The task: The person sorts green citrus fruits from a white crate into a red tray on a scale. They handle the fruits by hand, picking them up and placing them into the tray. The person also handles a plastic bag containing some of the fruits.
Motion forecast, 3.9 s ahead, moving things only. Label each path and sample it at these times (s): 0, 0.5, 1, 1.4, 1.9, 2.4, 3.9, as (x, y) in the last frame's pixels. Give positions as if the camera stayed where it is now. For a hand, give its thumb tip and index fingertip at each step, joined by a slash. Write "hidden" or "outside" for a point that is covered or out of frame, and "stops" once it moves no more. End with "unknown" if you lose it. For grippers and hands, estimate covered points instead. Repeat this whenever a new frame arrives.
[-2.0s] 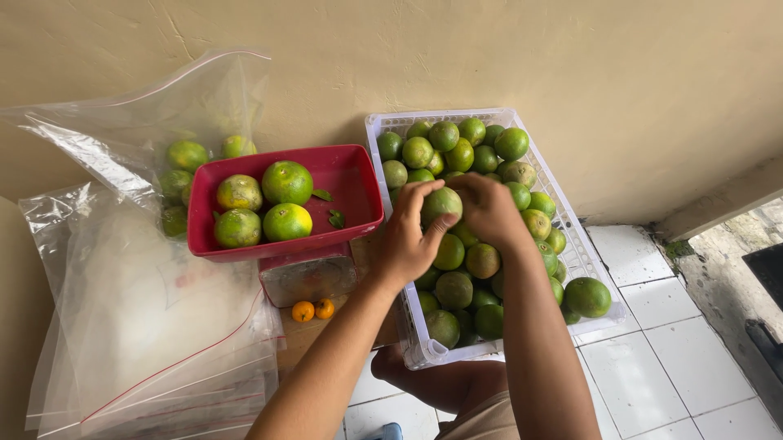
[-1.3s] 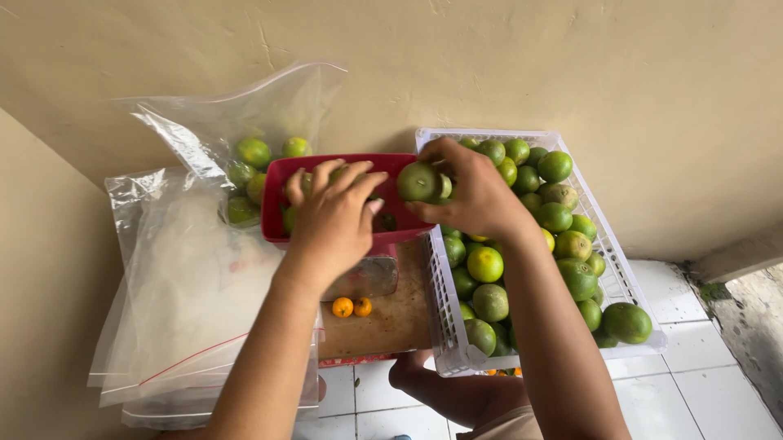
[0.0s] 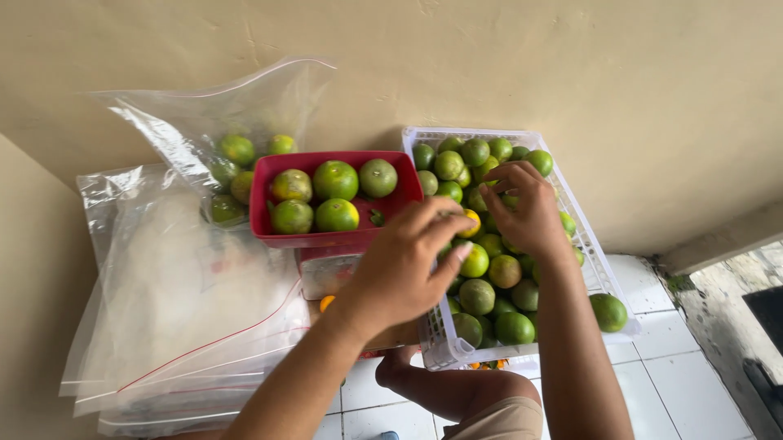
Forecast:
yellow-green citrus fruit: (472, 260) (466, 259) (473, 247) (483, 234) (511, 211) (522, 199) (516, 183)
dark green citrus fruit: hidden hidden hidden hidden (466, 222) (477, 213) (448, 198)
left hand: (464, 246)/(474, 227) (449, 265)/(461, 248) (447, 257)/(445, 242) (450, 246)/(453, 236) (477, 243)/(455, 212) (467, 188)/(477, 200) (463, 190)/(441, 185)
right hand: (482, 190)/(484, 180) (452, 283)/(464, 246) (455, 270)/(468, 236) (465, 251)/(476, 219) (539, 190)/(505, 190) (519, 183)/(524, 179) (471, 237)/(463, 226)

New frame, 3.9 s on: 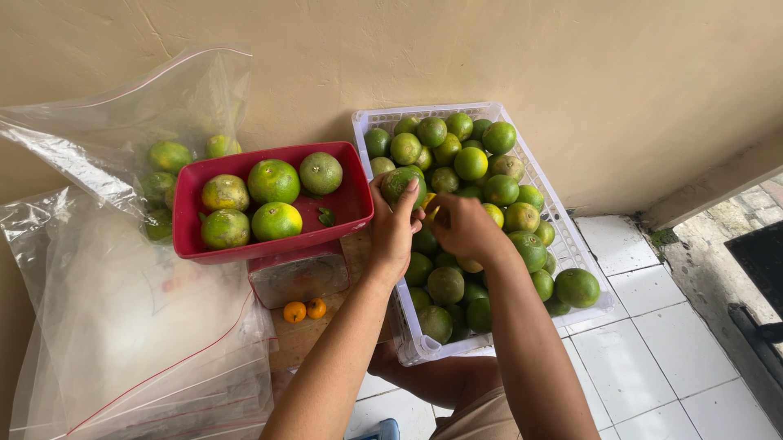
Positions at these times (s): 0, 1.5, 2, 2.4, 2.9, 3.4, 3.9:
dark green citrus fruit: (403, 187) (401, 186) (410, 192) (407, 187) (416, 191) (417, 192) (432, 202)
large green citrus fruit: hidden (430, 227) (457, 187) (460, 177) (459, 179) (467, 179) (477, 177)
left hand: (415, 177)/(396, 173) (410, 184)/(388, 156) (422, 183)/(400, 170) (431, 185)/(391, 168) (396, 180)/(413, 163) (442, 195)/(406, 170) (459, 219)/(433, 170)
right hand: (434, 225)/(425, 213) (422, 237)/(437, 209) (489, 172)/(459, 163) (441, 182)/(467, 149) (446, 197)/(472, 161) (447, 185)/(478, 157) (450, 188)/(483, 151)

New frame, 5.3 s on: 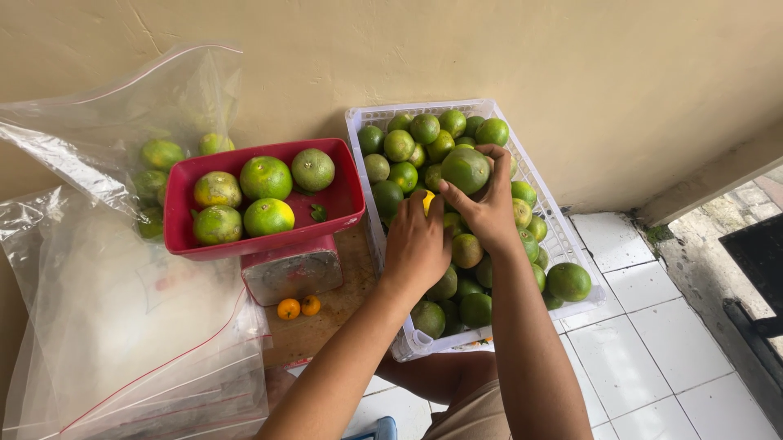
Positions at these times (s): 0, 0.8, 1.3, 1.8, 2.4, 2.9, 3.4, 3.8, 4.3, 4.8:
large green citrus fruit: (465, 170) (433, 176) (430, 180) (329, 185) (315, 198) (312, 202) stops
dull olive-green citrus fruit: (442, 282) (442, 282) (442, 282) (442, 282) (442, 282) (442, 282) (442, 282) (442, 282) (442, 282) (441, 266)
left hand: (448, 228)/(439, 199) (439, 218)/(411, 161) (439, 242)/(422, 194) (282, 217)/(284, 191) (263, 229)/(279, 211) (269, 226)/(278, 206) (293, 231)/(294, 204) (423, 291)/(437, 275) (403, 278)/(405, 266) (405, 255)/(414, 247)
right hand: (441, 183)/(478, 150) (441, 183)/(442, 152) (429, 197)/(448, 153) (320, 213)/(330, 156) (298, 214)/(319, 176) (321, 208)/(314, 188) (327, 210)/(325, 192) (408, 210)/(401, 195) (459, 301)/(423, 267) (435, 288)/(430, 247)

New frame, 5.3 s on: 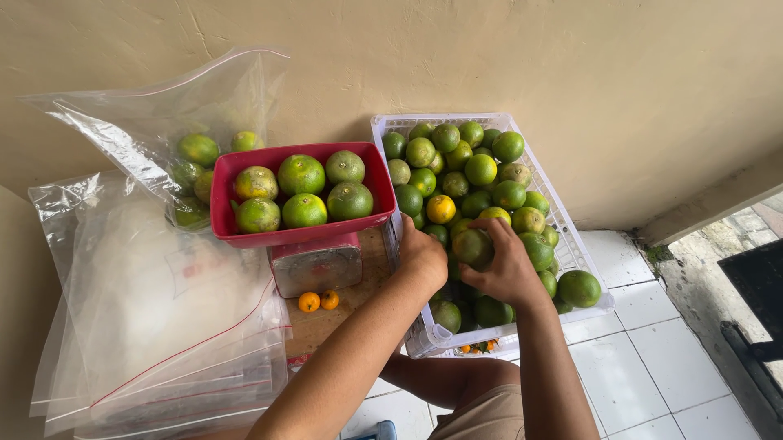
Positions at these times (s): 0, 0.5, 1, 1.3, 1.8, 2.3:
dark green citrus fruit: hidden hidden (460, 243) (451, 225) (438, 203) (442, 201)
dull olive-green citrus fruit: (472, 247) (500, 225) (511, 219) (497, 226) (485, 226) (489, 224)
left hand: (429, 253)/(432, 242) (429, 256)/(434, 244) (482, 263)/(449, 226) (466, 209)/(452, 211) (422, 193)/(424, 174) (423, 185)/(439, 188)
right hand: (457, 267)/(467, 222) (514, 224)/(508, 196) (515, 226)/(519, 196) (502, 222)/(498, 201) (470, 243)/(487, 201) (481, 224)/(488, 214)

